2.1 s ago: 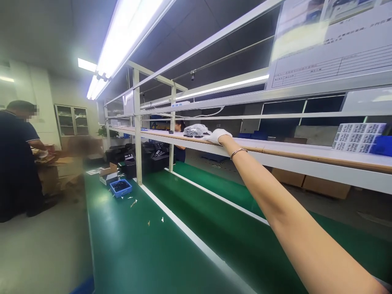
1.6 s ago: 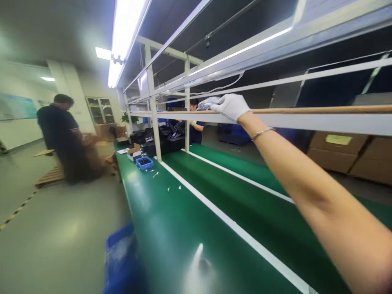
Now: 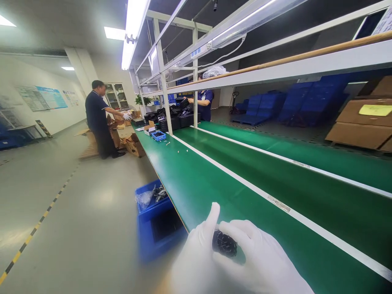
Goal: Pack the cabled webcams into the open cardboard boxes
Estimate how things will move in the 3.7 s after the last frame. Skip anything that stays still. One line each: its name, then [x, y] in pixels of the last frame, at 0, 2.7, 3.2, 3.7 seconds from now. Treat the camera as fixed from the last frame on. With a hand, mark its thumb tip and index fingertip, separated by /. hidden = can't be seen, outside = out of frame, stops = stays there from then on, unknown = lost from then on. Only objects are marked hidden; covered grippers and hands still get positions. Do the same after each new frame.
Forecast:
black cabled webcam: [225, 243] hidden hidden outside
right hand: [225, 246]/[218, 236] outside outside unknown

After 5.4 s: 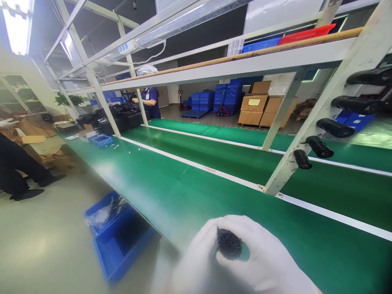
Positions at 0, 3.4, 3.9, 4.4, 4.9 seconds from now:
black cabled webcam: [229, 243] hidden outside outside hidden
black cabled webcam: hidden hidden outside [251, 259] [298, 282]

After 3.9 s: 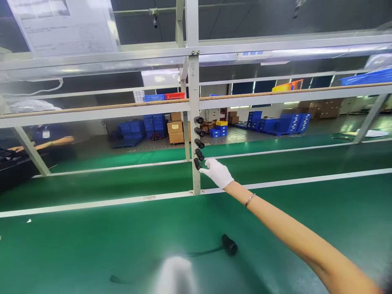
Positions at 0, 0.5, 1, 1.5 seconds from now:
black cabled webcam: [213, 253] [177, 262] [206, 251] [215, 255]
right hand: [202, 169]/[206, 166] [199, 168]/[201, 165] [214, 260]/[219, 256] [215, 258]/[218, 264]

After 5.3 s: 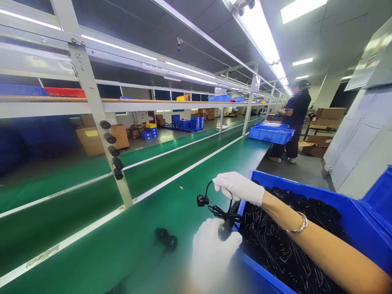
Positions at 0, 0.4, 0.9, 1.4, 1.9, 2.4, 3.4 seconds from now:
black cabled webcam: [202, 200] [223, 191] [213, 207] [166, 213] hidden hidden [115, 286]
left hand: [232, 234]/[227, 226] [225, 221]/[228, 230] unknown
right hand: [212, 180]/[217, 191] [223, 168]/[227, 180] [219, 180]/[223, 190] [189, 204]/[194, 212] [121, 183]/[127, 178] [117, 176]/[123, 173] [120, 293]/outside

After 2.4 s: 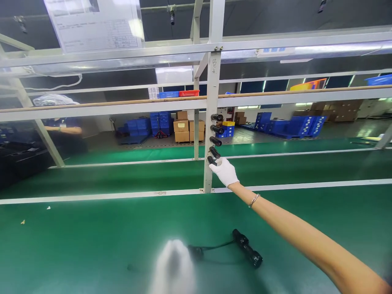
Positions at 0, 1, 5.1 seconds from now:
black cabled webcam: hidden [223, 258] [239, 254]
right hand: [211, 165]/[216, 164] [227, 267]/[219, 265] [212, 168]/[216, 166]

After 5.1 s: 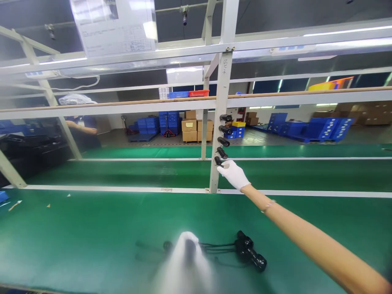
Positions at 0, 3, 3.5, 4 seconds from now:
black cabled webcam: [189, 249] hidden hidden [186, 227]
open cardboard box with black insert: hidden [133, 211] [142, 210] [182, 200]
open cardboard box with black insert: hidden [94, 211] [106, 203] [148, 202]

